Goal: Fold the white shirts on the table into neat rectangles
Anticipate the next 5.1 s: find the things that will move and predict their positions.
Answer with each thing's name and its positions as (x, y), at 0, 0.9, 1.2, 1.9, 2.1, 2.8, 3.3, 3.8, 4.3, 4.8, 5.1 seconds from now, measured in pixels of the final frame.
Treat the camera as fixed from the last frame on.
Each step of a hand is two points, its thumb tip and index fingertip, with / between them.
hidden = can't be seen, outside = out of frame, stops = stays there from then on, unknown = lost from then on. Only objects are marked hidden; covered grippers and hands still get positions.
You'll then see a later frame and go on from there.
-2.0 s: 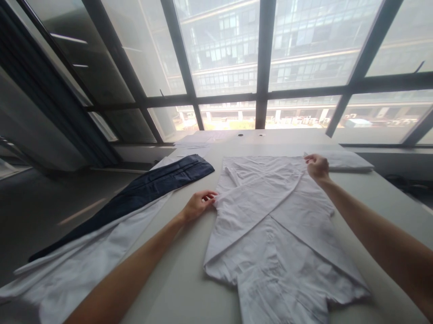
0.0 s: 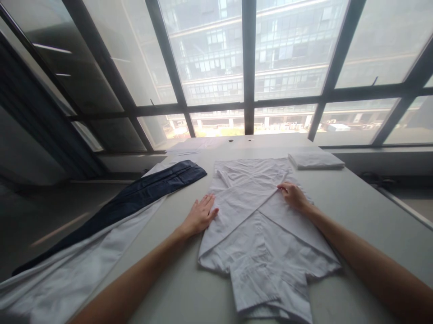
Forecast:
left hand: (217, 208)/(216, 197) (204, 200)/(209, 196) (207, 203)/(207, 204) (220, 216)/(221, 220) (211, 206)/(217, 204) (222, 213)/(225, 201) (231, 237)/(236, 218) (230, 232)/(237, 218) (224, 220)/(228, 217) (226, 219)/(229, 206) (225, 218)/(228, 204)
right hand: (283, 189)/(276, 189) (275, 192)/(272, 192) (275, 192)/(271, 191) (277, 193)/(272, 190) (277, 193)/(272, 190) (277, 194)/(272, 189) (277, 193)/(272, 189) (278, 191)/(274, 187) (292, 176)/(289, 180) (292, 177)/(289, 181) (307, 172)/(299, 175)

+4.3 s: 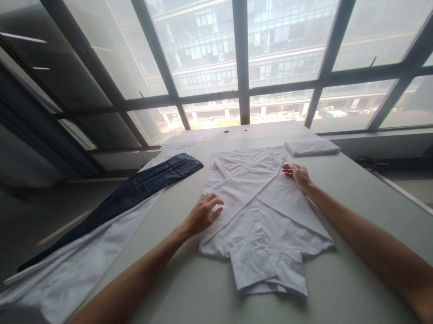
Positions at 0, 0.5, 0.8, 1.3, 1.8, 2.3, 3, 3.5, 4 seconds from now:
white long-sleeved shirt: (260, 206) (260, 207) (259, 207) (259, 207) (258, 204) (256, 190) stops
left hand: (222, 209)/(226, 206) (223, 209)/(226, 196) (223, 207)/(225, 194) (224, 205)/(227, 190) (235, 199)/(236, 186) (225, 180)/(224, 172) (191, 170)/(194, 169) (199, 172)/(202, 169) (212, 174)/(216, 171)
right hand: (288, 164)/(284, 167) (287, 165)/(284, 168) (302, 159)/(294, 163) (286, 177)/(283, 172) (273, 195)/(274, 183) (280, 167)/(277, 164) (314, 162)/(299, 161) (311, 164)/(301, 162) (311, 164)/(302, 161)

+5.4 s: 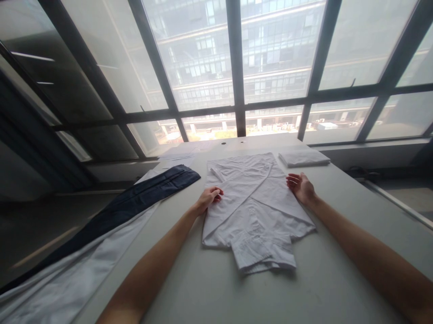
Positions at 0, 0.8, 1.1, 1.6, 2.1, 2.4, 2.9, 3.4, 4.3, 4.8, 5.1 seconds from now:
left hand: (222, 191)/(222, 194) (223, 192)/(223, 195) (222, 193)/(223, 195) (222, 193)/(223, 195) (230, 195)/(234, 195) stops
right hand: (301, 174)/(292, 173) (301, 174)/(293, 174) (303, 174)/(293, 174) (303, 174)/(293, 174) (301, 173)/(292, 174) (300, 172)/(291, 173) (299, 172)/(291, 173) (299, 172)/(292, 172) (302, 169)/(288, 170) (289, 175)/(275, 179) (293, 175)/(275, 178)

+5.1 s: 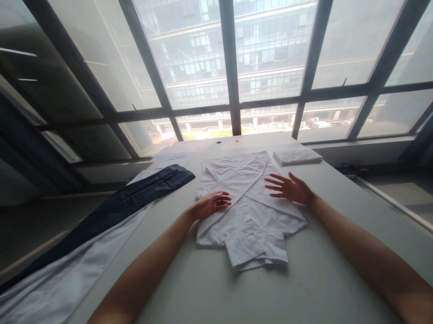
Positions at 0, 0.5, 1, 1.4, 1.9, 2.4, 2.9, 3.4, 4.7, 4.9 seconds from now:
left hand: (224, 196)/(228, 195) (211, 194)/(216, 207) (214, 204)/(212, 217) (232, 240)/(240, 234) (228, 253)/(236, 250) (228, 242)/(233, 242) (230, 234)/(229, 238) (228, 229)/(224, 213) (235, 250)/(240, 225) (236, 249)/(240, 224)
right hand: (286, 172)/(269, 176) (279, 186)/(266, 188) (279, 185)/(265, 186) (267, 209)/(265, 209) (288, 243)/(271, 240) (282, 247)/(275, 242) (280, 234)/(280, 239) (276, 219)/(277, 222) (267, 251)/(255, 224) (266, 253)/(255, 227)

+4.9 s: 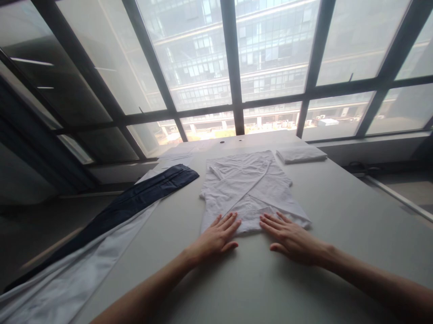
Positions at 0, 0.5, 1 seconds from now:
right hand: (268, 250)/(257, 224) (276, 221)/(266, 215) (281, 214)/(276, 211)

